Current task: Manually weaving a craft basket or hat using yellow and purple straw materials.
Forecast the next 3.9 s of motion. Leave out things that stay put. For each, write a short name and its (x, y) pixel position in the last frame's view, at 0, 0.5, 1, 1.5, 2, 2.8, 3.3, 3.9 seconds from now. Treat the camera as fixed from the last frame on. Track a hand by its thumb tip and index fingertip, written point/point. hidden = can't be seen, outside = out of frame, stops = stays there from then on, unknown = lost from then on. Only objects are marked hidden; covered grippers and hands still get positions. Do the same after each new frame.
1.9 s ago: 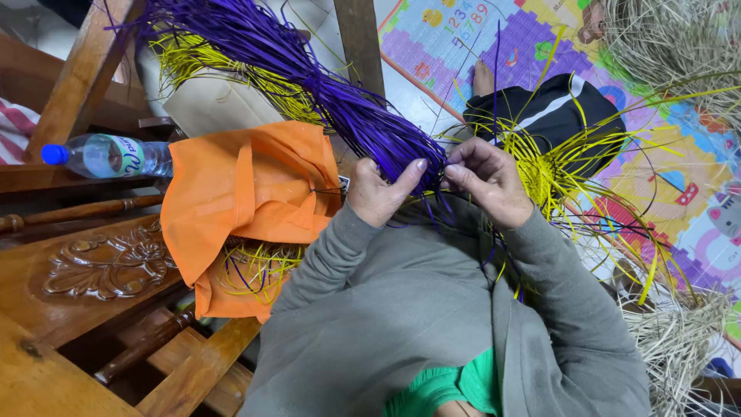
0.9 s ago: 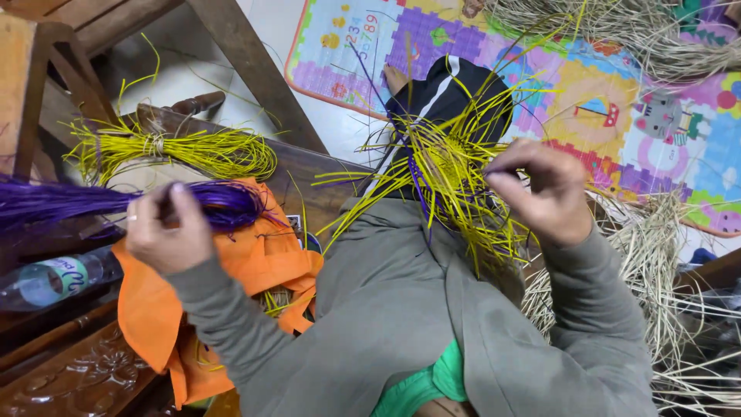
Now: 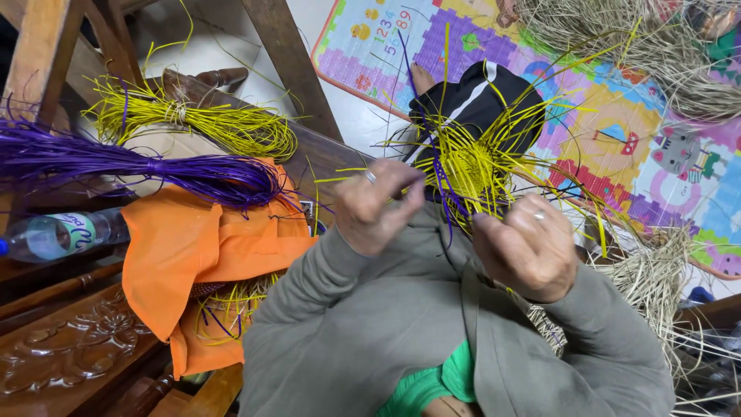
single purple straw strand: (449, 199) (446, 178) (410, 282) (448, 226) (425, 203) (467, 176) (498, 248) (473, 185)
left hand: (423, 189)/(422, 179) (305, 125)/(300, 124) (374, 196)/(378, 198) (433, 238)/(441, 229) (352, 163)/(343, 159) (302, 142)/(301, 135) (389, 198)/(387, 189) (463, 204)/(469, 197)
right hand: (480, 221)/(486, 222) (598, 223)/(610, 216) (496, 222)/(500, 214) (460, 229)/(456, 233) (496, 244)/(498, 250) (620, 229)/(623, 228) (509, 221)/(511, 213) (464, 221)/(465, 211)

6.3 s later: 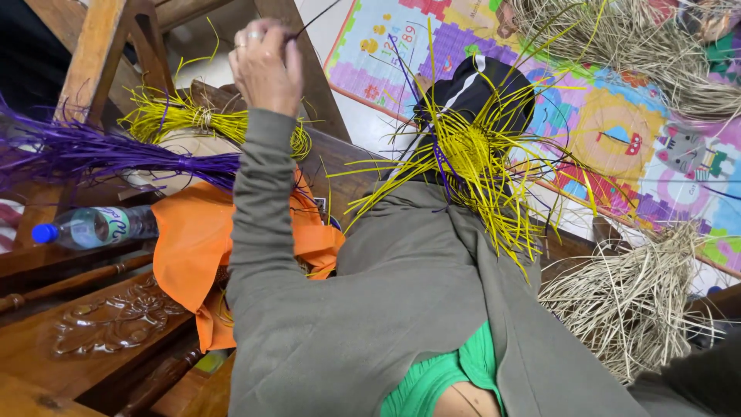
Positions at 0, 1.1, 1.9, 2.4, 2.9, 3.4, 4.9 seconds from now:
single purple straw strand: (324, 14) (495, 189) (472, 190) (485, 208) (490, 138) (599, 79) hidden
yellow and purple woven straw piece: (469, 153) (469, 153) (469, 153) (469, 153) (469, 153) (469, 153) (573, 149)
left hand: (300, 45)/(297, 38) (466, 180)/(476, 164) (272, 49)/(272, 47) (255, 78)/(256, 80) (257, 95)/(259, 93) (372, 135)/(371, 131) (481, 285)/(545, 238)
right hand: (649, 218)/(649, 215) (511, 213)/(504, 227) (602, 291)/(578, 271) (608, 289)/(597, 284) (674, 264)/(674, 264) (624, 187)/(614, 160) (547, 176)/(562, 159)

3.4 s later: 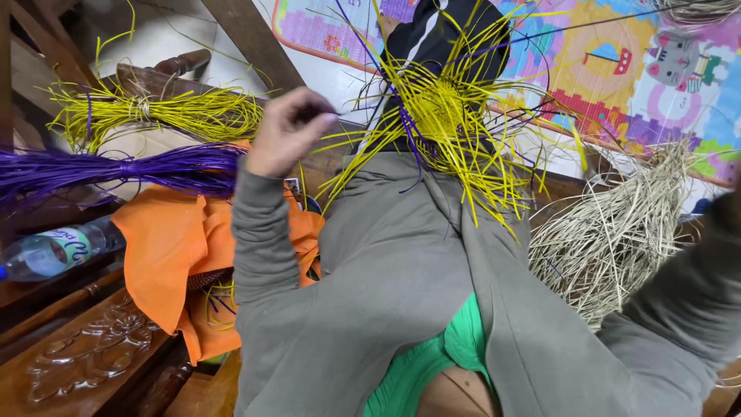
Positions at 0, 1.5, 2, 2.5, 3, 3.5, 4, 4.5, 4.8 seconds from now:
yellow and purple woven straw piece: (435, 111) (558, 97) (563, 102) (550, 111) (542, 112) (531, 119) (539, 113) (548, 107) (671, 80)
left hand: (333, 120)/(331, 115) (469, 279)/(531, 218) (460, 273)/(493, 245) (461, 273)/(492, 245) (459, 274)/(489, 246) (436, 311)/(445, 298) (445, 342)/(461, 371) (419, 328)/(446, 365) (395, 312)/(421, 292)
right hand: (615, 150)/(602, 123) (530, 132)/(546, 110) (531, 151)/(547, 115) (526, 155)/(533, 117) (518, 157)/(523, 119) (513, 162)/(517, 126) (517, 159)/(525, 120) (526, 151)/(540, 112) (626, 117)/(654, 95)

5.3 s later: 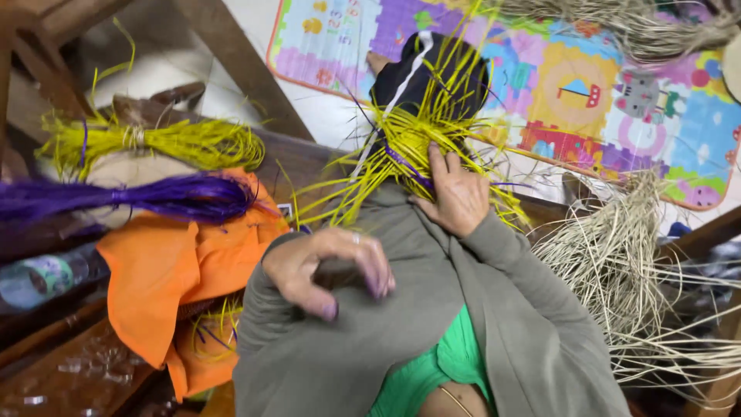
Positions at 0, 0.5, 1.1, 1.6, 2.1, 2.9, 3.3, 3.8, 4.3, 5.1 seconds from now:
single purple straw strand: hidden hidden hidden (408, 215) (489, 205) (394, 165) (386, 195) (393, 170) (394, 169) (412, 159)
left hand: (329, 315)/(371, 286) (373, 157)/(367, 151) (391, 150)/(390, 149) (383, 140)/(385, 140) (383, 149)/(385, 149) (394, 149)/(392, 152) (387, 143)/(388, 151) (388, 146)/(391, 154) (388, 147)/(392, 153) (373, 133)/(393, 151)
right hand: (417, 200)/(439, 141) (412, 212)/(431, 153) (450, 194)/(457, 172) (343, 286)/(358, 260) (351, 295)/(353, 290) (400, 191)/(409, 184) (408, 191)/(411, 179) (424, 172)/(422, 149) (425, 170)/(419, 147) (432, 160)/(426, 152)

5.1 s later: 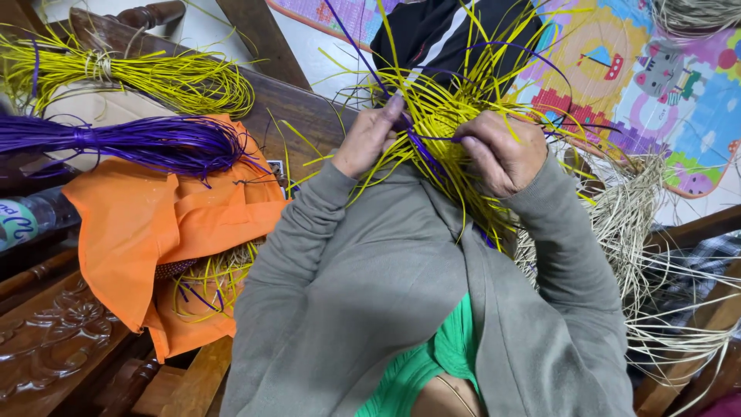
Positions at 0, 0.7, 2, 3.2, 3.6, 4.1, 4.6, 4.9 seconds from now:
single purple straw strand: (438, 139) (406, 118) (371, 133) (376, 129) (377, 127) (375, 129) (379, 129) (389, 127)
yellow and purple woven straw piece: (440, 125) (420, 120) (412, 116) (414, 116) stops
left hand: (396, 103)/(413, 126) (390, 137)/(392, 129) (315, 166)/(310, 170) (330, 162)/(324, 172) (327, 159)/(323, 171) (326, 158)/(324, 164) (335, 164)/(328, 171) (353, 149)/(350, 148)
right hand: (465, 145)/(460, 135) (422, 113)/(432, 106) (423, 108)/(431, 104) stops

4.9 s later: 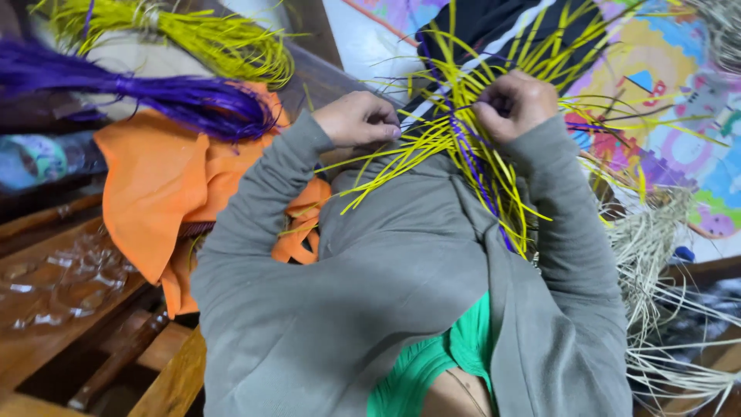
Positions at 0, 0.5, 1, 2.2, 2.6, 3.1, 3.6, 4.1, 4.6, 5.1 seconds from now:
single purple straw strand: (438, 119) (462, 108) (450, 116) (478, 109) (481, 108) (485, 113) (501, 113) (506, 114) (464, 129) hidden
yellow and purple woven straw piece: (469, 116) (469, 115) (471, 118) (476, 122) (479, 123) (482, 127) (493, 133) (490, 134) (494, 148) (482, 134)
left hand: (397, 136)/(392, 135) (442, 101)/(435, 117) (411, 133)/(407, 135) (465, 109)/(461, 114) (469, 113)/(463, 114) (472, 116)/(473, 113) (476, 118)/(480, 116) (478, 123)/(482, 118) (473, 133)/(474, 119) (465, 124)/(467, 119)
right hand: (482, 104)/(489, 101) (482, 105)/(490, 101) (488, 104)/(493, 104) (491, 109)/(497, 107) (493, 108)/(499, 107) (499, 113)/(506, 108) (489, 144)/(510, 133) (494, 141)/(503, 135) (536, 114)/(513, 121) (476, 139)/(490, 134)

